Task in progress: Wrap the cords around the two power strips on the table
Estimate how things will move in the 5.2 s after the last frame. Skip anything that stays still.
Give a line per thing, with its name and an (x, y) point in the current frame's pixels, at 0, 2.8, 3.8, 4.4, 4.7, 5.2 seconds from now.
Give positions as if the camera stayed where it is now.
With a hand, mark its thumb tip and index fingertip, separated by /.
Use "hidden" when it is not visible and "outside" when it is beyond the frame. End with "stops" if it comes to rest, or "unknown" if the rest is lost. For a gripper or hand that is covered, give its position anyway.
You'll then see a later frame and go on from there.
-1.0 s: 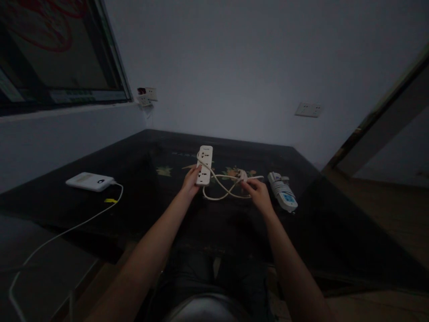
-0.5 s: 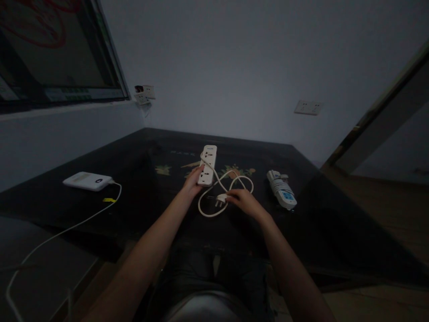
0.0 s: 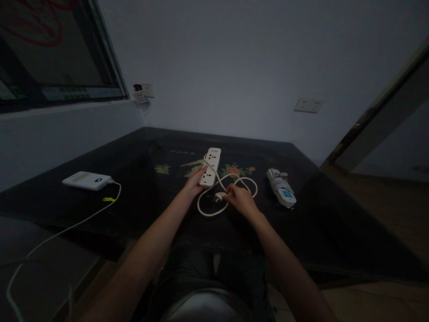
cream power strip with cord: (210, 167) (220, 170) (220, 168) (227, 173) (235, 184) (231, 182)
left hand: (208, 168)/(209, 166) (215, 170)/(216, 169) (216, 169)/(216, 168) (222, 174)/(221, 168) (229, 185)/(230, 177) (227, 182)/(227, 176)
right hand: (225, 197)/(226, 192) (228, 178)/(235, 180) (251, 142)/(253, 145) (257, 139)/(256, 142) (253, 140)/(254, 143) (249, 142)/(250, 142)

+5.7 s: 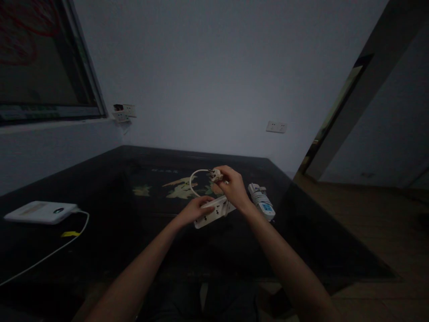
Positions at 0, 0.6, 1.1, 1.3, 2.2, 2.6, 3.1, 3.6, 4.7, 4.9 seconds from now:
cream power strip with cord: (215, 211) (215, 202) (224, 201) (232, 210) (216, 205) (211, 198) (207, 199) (203, 195) (199, 191) (200, 192)
left hand: (214, 208)/(215, 203) (212, 203)/(214, 196) (215, 208)/(219, 198) (218, 217)/(225, 204) (202, 211)/(208, 198) (202, 205)/(205, 196) (201, 204)/(204, 197) (197, 198)/(198, 194) (195, 195)/(193, 188) (198, 197)/(196, 190)
right hand: (216, 179)/(212, 174) (242, 172)/(243, 169) (277, 177)/(260, 168) (270, 178)/(256, 169) (244, 177)/(231, 177) (241, 177)/(231, 178) (212, 189)/(205, 188) (198, 198)/(195, 194) (205, 196)/(202, 191) (205, 197)/(204, 190)

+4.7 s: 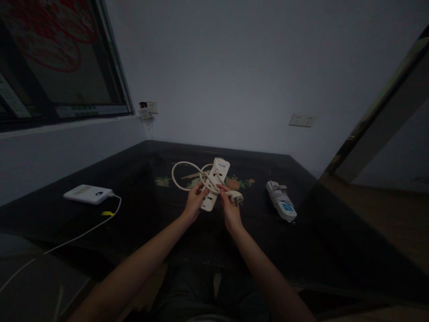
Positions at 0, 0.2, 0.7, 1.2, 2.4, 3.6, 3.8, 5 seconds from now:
cream power strip with cord: (215, 184) (216, 186) (217, 186) (211, 181) (210, 186) (205, 176) (205, 174) (214, 180)
left hand: (211, 188)/(209, 182) (214, 191)/(212, 184) (213, 191)/(211, 184) (208, 187)/(206, 181) (207, 188)/(205, 183) (199, 180)/(195, 178) (196, 178)/(194, 175) (207, 186)/(204, 176)
right hand: (222, 190)/(218, 185) (221, 191)/(220, 184) (226, 189)/(228, 190) (223, 189)/(224, 190) (237, 188)/(238, 192) (281, 180)/(276, 188) (268, 178)/(265, 185) unknown

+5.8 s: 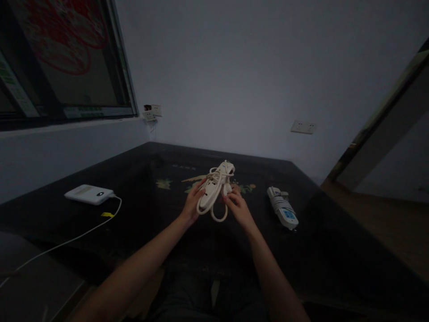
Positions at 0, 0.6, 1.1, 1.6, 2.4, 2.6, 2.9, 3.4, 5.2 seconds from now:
cream power strip with cord: (217, 185) (216, 185) (216, 185) (218, 189) (212, 192) (213, 194) (219, 197) (214, 196) (209, 196)
left hand: (207, 189)/(206, 180) (205, 189)/(205, 181) (204, 189)/(202, 181) (211, 192)/(211, 185) (213, 195)/(214, 191) (215, 198)/(215, 190) (221, 205)/(218, 194) (219, 200)/(217, 189) unknown
right hand: (224, 196)/(222, 201) (222, 198)/(221, 203) (222, 196)/(219, 198) (226, 194)/(224, 197) (224, 196)/(223, 196) (225, 196)/(223, 195) (230, 195)/(237, 194) (228, 198)/(232, 190) (246, 192)/(251, 186)

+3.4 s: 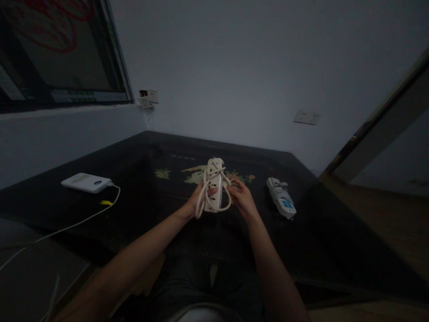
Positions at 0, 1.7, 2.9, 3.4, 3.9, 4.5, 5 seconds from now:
cream power strip with cord: (214, 185) (209, 185) (217, 196) (215, 197) (215, 194) (216, 194) (190, 181)
right hand: (228, 188)/(232, 180) (247, 181)/(252, 175) (231, 192)/(234, 188) (228, 191)/(229, 190) (227, 193)/(224, 186) (231, 194)/(226, 192) (228, 196)/(223, 195)

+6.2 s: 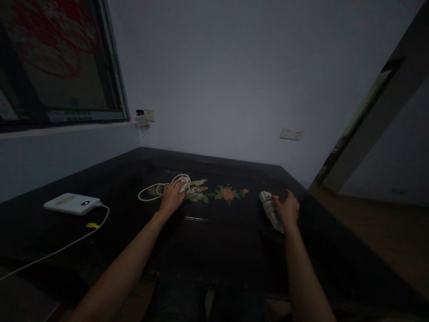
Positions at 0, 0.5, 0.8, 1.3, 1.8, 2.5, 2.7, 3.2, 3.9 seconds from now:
white and blue power strip with cord: (271, 210) (272, 206) (251, 194) (225, 195) (223, 202) (223, 201) (223, 200) (224, 203) (212, 186)
left hand: (183, 192)/(186, 183) (227, 221)/(236, 218) (224, 209)/(226, 204) (225, 218)/(223, 204) (219, 211)/(215, 210) (215, 201)/(212, 205) (213, 200)/(209, 204) (207, 196)/(207, 198) (198, 187)/(200, 188)
right hand: (273, 196)/(286, 190) (267, 210)/(274, 195) (248, 193)/(265, 187) (232, 198)/(238, 189) (232, 200)/(234, 196) (237, 196)/(238, 197) (244, 193)/(242, 196) (247, 194)/(246, 200) (229, 204)/(226, 199)

